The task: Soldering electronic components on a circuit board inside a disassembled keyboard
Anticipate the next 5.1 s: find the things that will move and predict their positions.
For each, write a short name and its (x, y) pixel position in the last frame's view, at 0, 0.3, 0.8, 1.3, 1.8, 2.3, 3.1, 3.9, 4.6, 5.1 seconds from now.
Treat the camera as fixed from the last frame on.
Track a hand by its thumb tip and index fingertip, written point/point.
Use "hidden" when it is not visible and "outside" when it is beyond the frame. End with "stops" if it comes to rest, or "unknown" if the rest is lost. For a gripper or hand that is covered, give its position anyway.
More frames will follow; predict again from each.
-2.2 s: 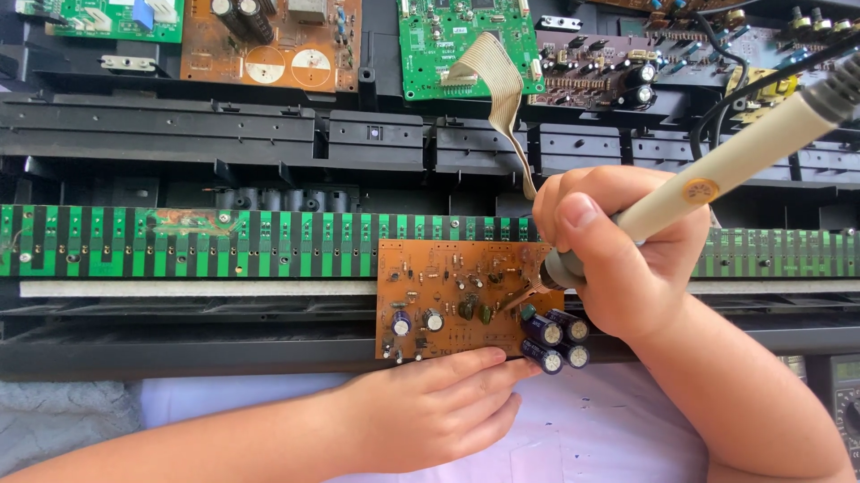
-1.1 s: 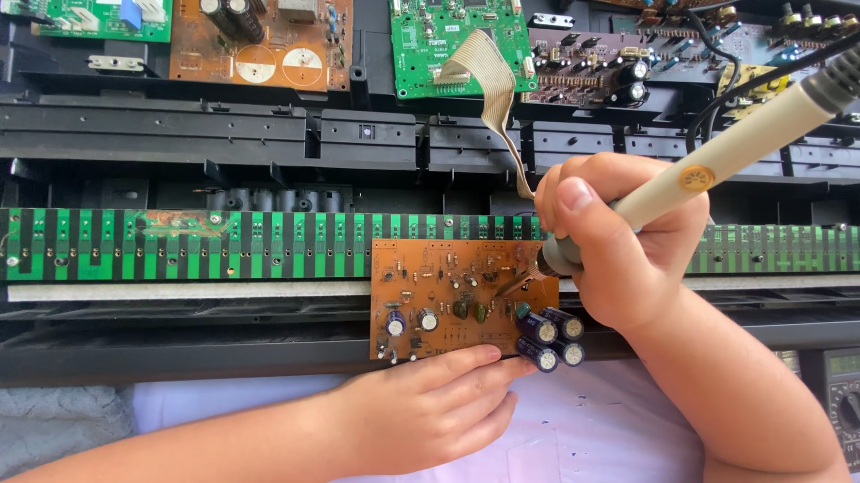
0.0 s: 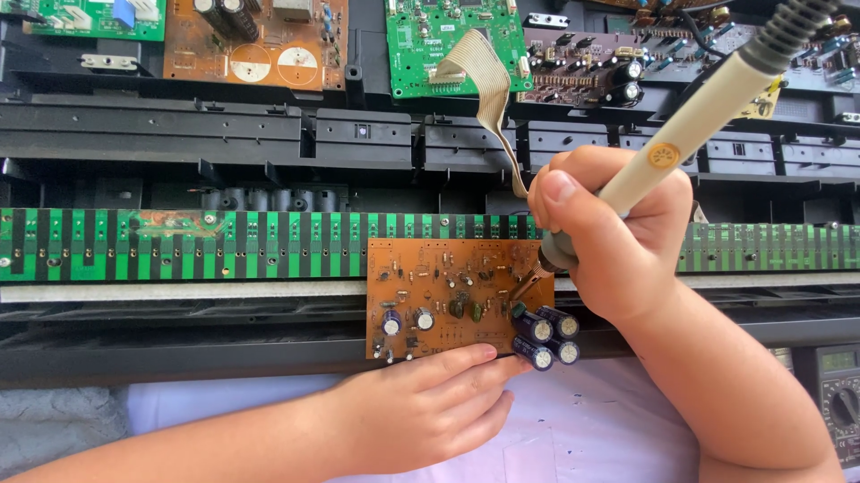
beige soldering iron: (660, 161) (683, 166) (708, 160) (693, 164) (681, 159) (723, 153) (718, 145) (727, 152) (735, 153) (724, 159)
right hand: (555, 177)/(569, 232) (569, 180)/(581, 234) (588, 175)/(592, 222) (577, 176)/(585, 224) (572, 176)/(584, 230) (603, 158)/(612, 205) (603, 150)/(604, 208) (607, 151)/(593, 200) (613, 151)/(609, 203) (603, 152)/(590, 201)

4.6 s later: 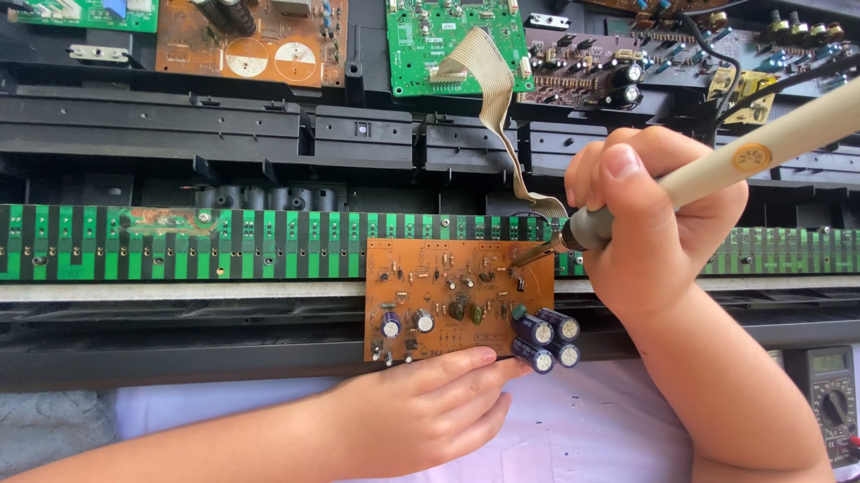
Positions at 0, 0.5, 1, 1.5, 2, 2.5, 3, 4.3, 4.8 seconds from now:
beige soldering iron: (742, 158) (731, 164) (725, 178) (721, 177) (721, 175) (717, 166) (723, 161) (719, 151) (727, 151)
right hand: (620, 154)/(613, 206) (610, 155)/(595, 204) (601, 167)/(582, 213) (598, 166)/(576, 214) (595, 165)/(579, 211) (599, 162)/(578, 213) (603, 158)/(584, 209) (601, 146)/(586, 205) (609, 147)/(587, 203)

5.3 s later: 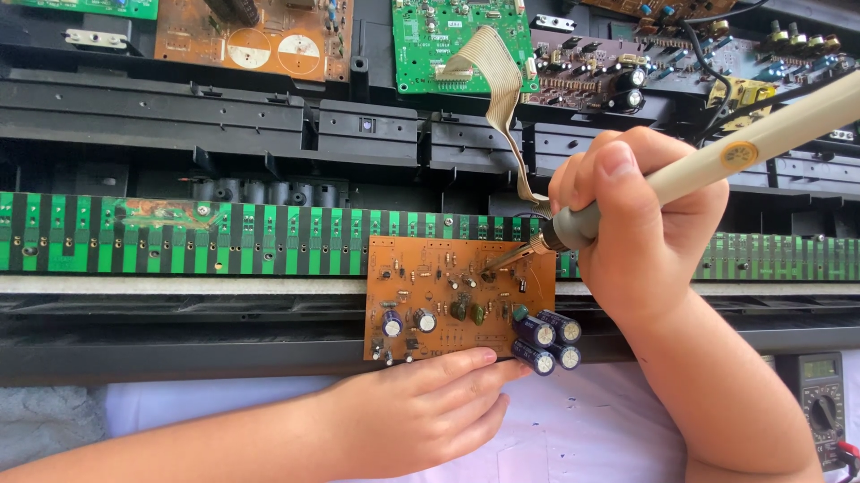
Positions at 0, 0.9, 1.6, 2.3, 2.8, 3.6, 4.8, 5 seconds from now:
beige soldering iron: (730, 156) (735, 152) (730, 153) (729, 157) (738, 152) (709, 162) (689, 176) (683, 178)
right hand: (612, 151)/(588, 206) (617, 148)/(595, 209) (616, 148)/(592, 206) (617, 146)/(587, 204) (623, 145)/(595, 204) (599, 158)/(568, 209) (566, 187)/(553, 213) (562, 188)/(554, 212)

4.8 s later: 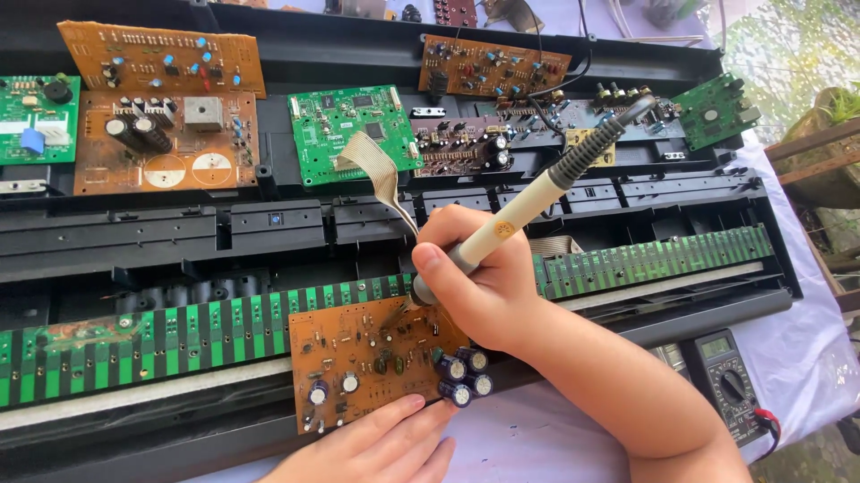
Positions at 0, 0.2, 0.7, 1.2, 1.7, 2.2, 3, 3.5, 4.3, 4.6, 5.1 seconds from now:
beige soldering iron: (508, 221) (505, 223) (502, 224) (502, 222) (504, 224) (507, 226) (517, 223) (519, 227) (525, 236) (525, 235) (526, 228)

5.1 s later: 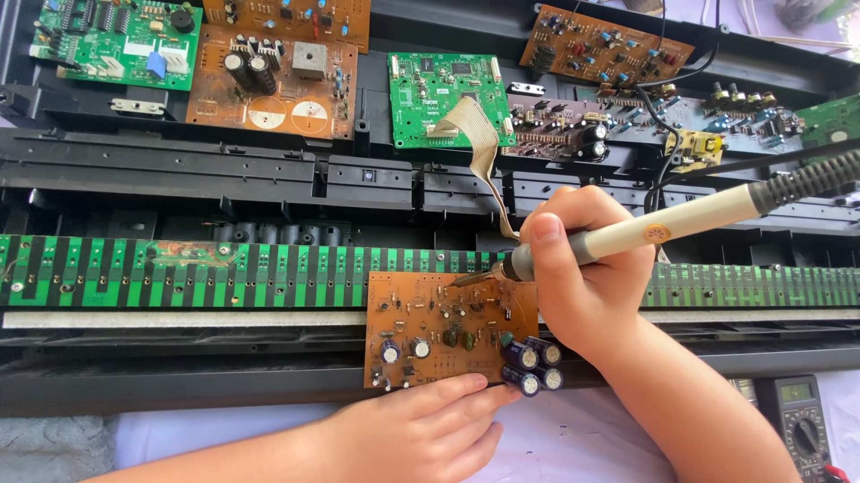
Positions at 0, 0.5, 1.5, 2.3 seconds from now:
beige soldering iron: (658, 227) (667, 228) (649, 248) (640, 245)
right hand: (545, 219)/(542, 242) (551, 223)/(559, 247) (536, 239)/(539, 267) (536, 238)/(539, 262)

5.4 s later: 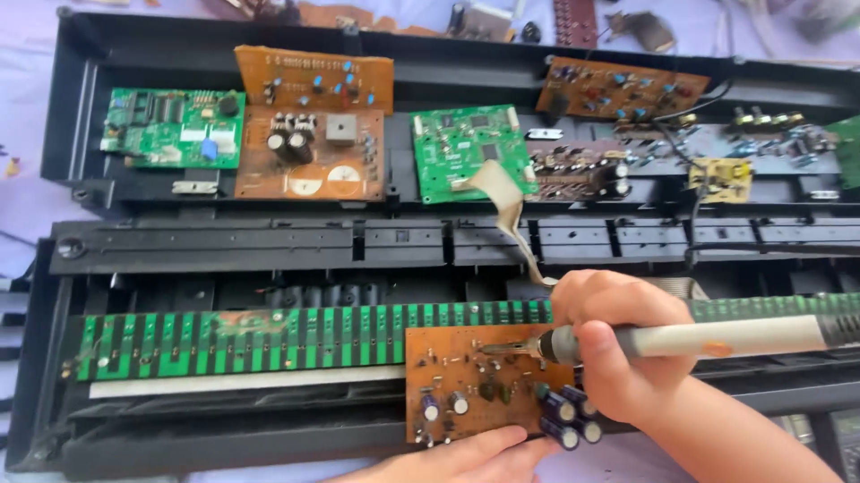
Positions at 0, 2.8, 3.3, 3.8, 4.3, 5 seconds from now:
beige soldering iron: (715, 338) (646, 323) (641, 320) (644, 315) (626, 326) (612, 345)
right hand: (590, 327)/(581, 334) (530, 324)/(523, 327) (531, 320)/(522, 331) (541, 308)/(530, 328) (525, 338)/(511, 338) (501, 372)/(494, 358)

